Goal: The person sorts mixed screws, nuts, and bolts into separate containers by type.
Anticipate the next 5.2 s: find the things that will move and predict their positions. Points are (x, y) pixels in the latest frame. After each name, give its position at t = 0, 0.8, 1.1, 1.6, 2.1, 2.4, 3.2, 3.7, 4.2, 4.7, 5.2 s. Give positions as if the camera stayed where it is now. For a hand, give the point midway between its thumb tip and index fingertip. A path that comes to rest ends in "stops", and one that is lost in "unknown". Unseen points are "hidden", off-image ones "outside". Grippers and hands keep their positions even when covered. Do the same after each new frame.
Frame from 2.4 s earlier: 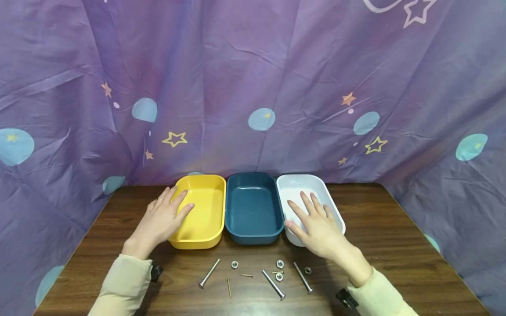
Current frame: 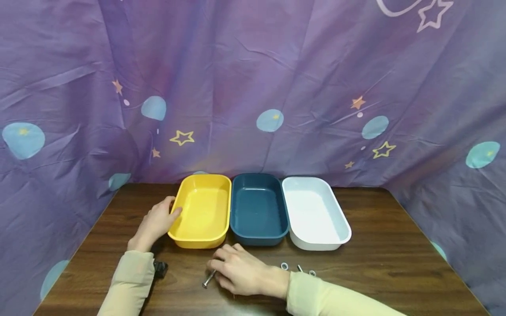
silver bolt: (212, 276) (213, 278) (212, 278) (209, 275) (205, 267) (203, 255) (200, 219) (196, 211) (196, 209) (198, 215) (198, 215)
right hand: (221, 270) (226, 275) (224, 275) (221, 272) (217, 265) (213, 252) (209, 218) (206, 210) stops

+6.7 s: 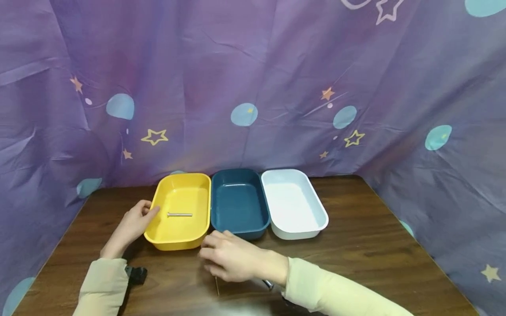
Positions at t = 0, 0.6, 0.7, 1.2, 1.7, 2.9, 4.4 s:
right hand: (214, 260) (245, 264) (250, 262) (268, 261) (287, 264) (297, 273) (295, 259)

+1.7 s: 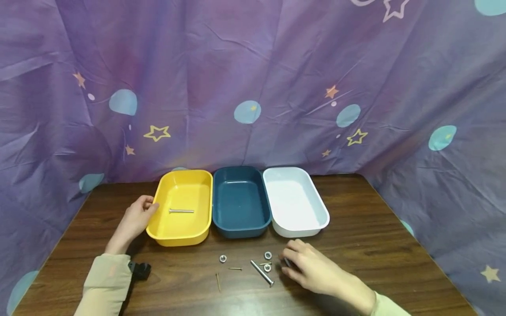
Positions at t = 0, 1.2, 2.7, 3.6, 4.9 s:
silver bolt: hidden (287, 265) (283, 262) (262, 235) (189, 208)
right hand: (288, 262) (298, 270) (296, 257) (269, 231) (201, 203)

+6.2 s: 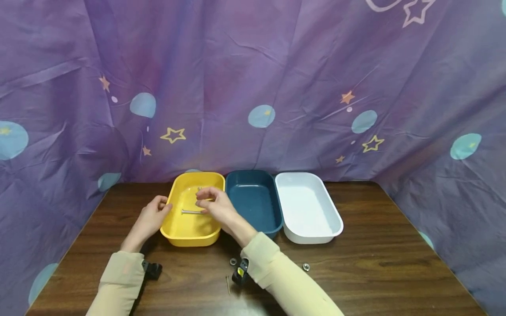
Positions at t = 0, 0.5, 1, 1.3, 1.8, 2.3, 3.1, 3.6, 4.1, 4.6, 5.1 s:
silver bolt: (272, 278) (272, 278) (272, 278) (272, 278) (272, 278) (272, 278) (272, 278) (271, 278) (269, 278) (267, 289) (259, 280)
right hand: (205, 198) (210, 208) (237, 230) (254, 243) (272, 253) (286, 262) (287, 285) (288, 289) (284, 288) (288, 287) (278, 276)

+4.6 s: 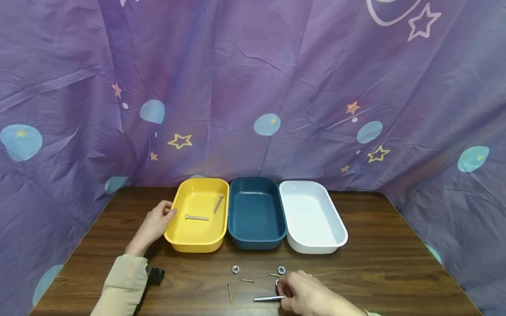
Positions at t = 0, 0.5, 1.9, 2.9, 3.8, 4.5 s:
silver bolt: (270, 298) (262, 288) (209, 226) (196, 201) hidden (212, 228)
right hand: (290, 297) (281, 285) (227, 228) (211, 204) (203, 196) (215, 198)

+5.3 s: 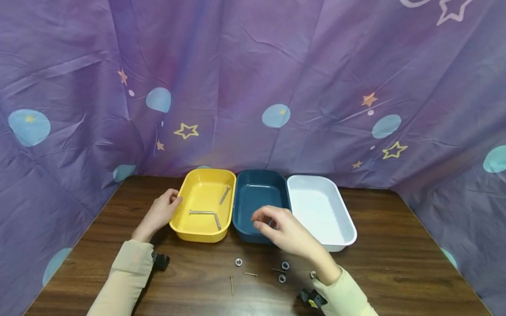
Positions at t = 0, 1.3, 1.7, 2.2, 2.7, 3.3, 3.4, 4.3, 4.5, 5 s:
silver hex nut: (313, 275) (313, 275) (313, 275) (313, 275) (311, 275) (308, 274) (307, 272) (283, 222) (276, 215) (269, 205)
right hand: (260, 222) (312, 274) (319, 274) (320, 277) (318, 277) (314, 274) (313, 274) (289, 222) (284, 216) (276, 206)

